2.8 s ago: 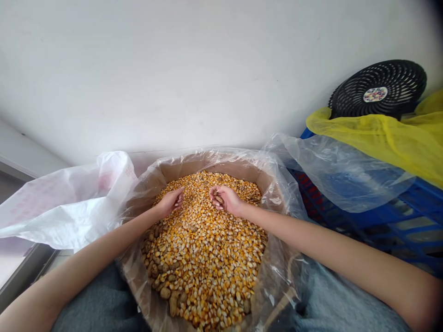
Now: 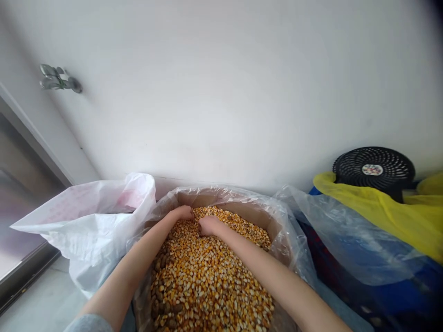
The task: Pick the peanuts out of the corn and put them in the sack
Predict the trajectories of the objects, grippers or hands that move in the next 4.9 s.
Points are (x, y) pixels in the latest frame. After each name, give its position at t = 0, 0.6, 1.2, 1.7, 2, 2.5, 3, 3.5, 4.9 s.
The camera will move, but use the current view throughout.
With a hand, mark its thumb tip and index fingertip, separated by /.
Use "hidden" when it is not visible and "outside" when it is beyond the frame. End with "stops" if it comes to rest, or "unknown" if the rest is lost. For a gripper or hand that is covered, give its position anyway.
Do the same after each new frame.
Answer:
handful of peanuts: (202, 230) (229, 198) (225, 203) (229, 224) (251, 290) outside outside outside hidden
handful of peanuts: hidden (191, 210) (195, 197) (191, 202) (181, 226) (157, 313) (162, 317) (166, 321) hidden
left hand: (195, 217)/(192, 219) (199, 206)/(194, 209) (195, 186)/(200, 190) (194, 192)/(196, 199) (184, 210)/(192, 209) (172, 300)/(178, 286) outside outside (160, 252)/(170, 245)
right hand: (201, 235)/(200, 232) (226, 191)/(225, 195) (220, 193)/(224, 199) (222, 214)/(220, 211) (240, 268)/(236, 262) outside outside outside (206, 262)/(202, 262)

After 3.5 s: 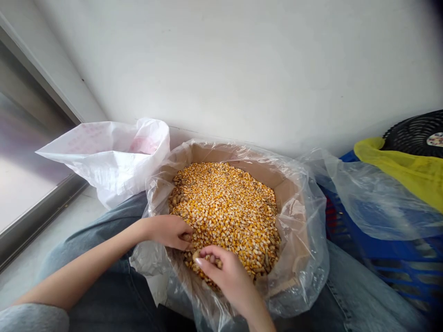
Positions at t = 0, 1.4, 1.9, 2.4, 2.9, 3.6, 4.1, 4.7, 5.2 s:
handful of peanuts: hidden hidden hidden hidden hidden hidden hidden (267, 246) (270, 225)
left hand: (191, 247)/(186, 249) (185, 187)/(193, 183) (219, 262)/(217, 263) (216, 263)/(215, 266) (230, 226)/(238, 232) (239, 266)/(242, 271) (240, 270)/(241, 274) (233, 265)/(234, 269) (236, 233)/(239, 240)
right hand: (200, 260)/(198, 260) (226, 202)/(220, 201) (247, 273)/(246, 276) (246, 273)/(247, 277) (268, 220)/(262, 225) (268, 260)/(269, 262) unknown

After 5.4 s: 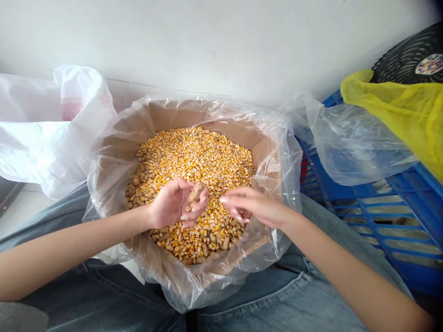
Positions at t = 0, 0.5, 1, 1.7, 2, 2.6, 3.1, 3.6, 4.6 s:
handful of peanuts: (242, 213) hidden hidden (219, 217) (219, 205) (193, 206) (170, 207) (174, 210) (183, 215)
handful of peanuts: (196, 194) (174, 209) (168, 206) (159, 200) (154, 197) (120, 191) (115, 192) (113, 193) (103, 190)
left hand: (195, 186)/(198, 200) (185, 218)/(188, 222) (167, 238)/(165, 237) (165, 236)/(170, 231) (167, 186)/(160, 202) (132, 168)/(141, 178) (118, 167)/(143, 170) (128, 167)/(148, 167) (116, 176)/(124, 182)
right hand: (223, 202)/(231, 214) (215, 233)/(214, 237) (211, 234)/(211, 237) (206, 206)/(215, 222) (210, 192)/(212, 203) (161, 212)/(160, 207) (166, 197)/(160, 208) (149, 212)/(151, 208) (163, 198)/(181, 212)

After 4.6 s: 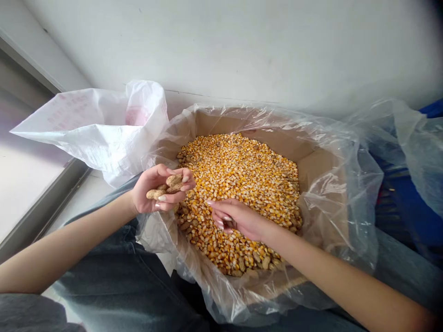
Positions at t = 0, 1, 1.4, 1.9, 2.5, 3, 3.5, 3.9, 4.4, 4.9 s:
handful of peanuts: (228, 222) (221, 223) (228, 221) (234, 214) (213, 229) (212, 227) (229, 223) (200, 169) hidden hidden
handful of peanuts: (167, 186) hidden hidden (203, 225) hidden hidden (125, 125) hidden hidden hidden
left hand: (177, 175)/(183, 181) (186, 224)/(183, 218) (203, 244)/(200, 231) (208, 234)/(205, 236) (200, 231)/(201, 235) (195, 233)/(191, 235) (145, 123)/(154, 125) (89, 98)/(98, 93) (97, 136)/(104, 128) (202, 254)/(213, 259)
right hand: (209, 201)/(225, 218) (206, 210)/(205, 217) (215, 208)/(215, 221) (227, 200)/(226, 209) (203, 236)/(207, 232) (210, 233)/(209, 231) (210, 201)/(222, 215) (192, 149)/(186, 155) (179, 100)/(170, 114) (240, 269)/(228, 265)

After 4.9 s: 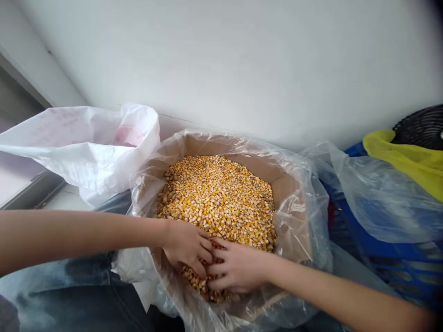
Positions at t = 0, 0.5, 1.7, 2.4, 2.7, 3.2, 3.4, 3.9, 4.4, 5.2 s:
left hand: (186, 279)/(197, 284) (205, 185)/(213, 180) (167, 177)/(176, 175) (152, 166)/(160, 164) (153, 171)/(162, 168) (152, 172)/(162, 170) (153, 169)/(162, 168) (155, 175)/(164, 173) (173, 188)/(182, 183) (217, 191)/(218, 184)
right hand: (225, 295)/(212, 291) (224, 192)/(216, 185) (157, 217)/(147, 218) (157, 233)/(154, 224) (158, 209)/(155, 198) (197, 203)/(192, 194) (164, 229)/(161, 222) (191, 178)/(192, 171) (254, 179)/(247, 175) (256, 202)/(251, 197)

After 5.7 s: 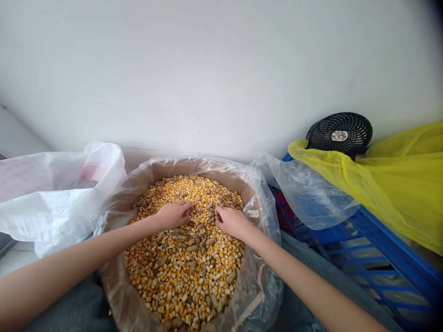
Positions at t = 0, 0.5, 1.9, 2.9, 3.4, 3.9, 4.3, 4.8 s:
handful of peanuts: (217, 217) (224, 217) (219, 220) (222, 213) (216, 218) (215, 222) (223, 210) (224, 207)
handful of peanuts: hidden (174, 209) (167, 211) (164, 204) (175, 213) (171, 213) (168, 213) (165, 206)
left hand: (189, 215)/(193, 210) (179, 206)/(179, 205) (177, 203)/(182, 202) (171, 199)/(164, 208) (183, 217)/(186, 215) (181, 239)/(179, 238) (177, 204)/(171, 212) (172, 193)/(173, 202)
right hand: (219, 220)/(218, 217) (221, 209)/(219, 216) (211, 206)/(222, 219) (220, 203)/(216, 206) (210, 220)/(209, 220) (212, 223)/(214, 224) (225, 199)/(219, 203) (222, 193)/(227, 205)

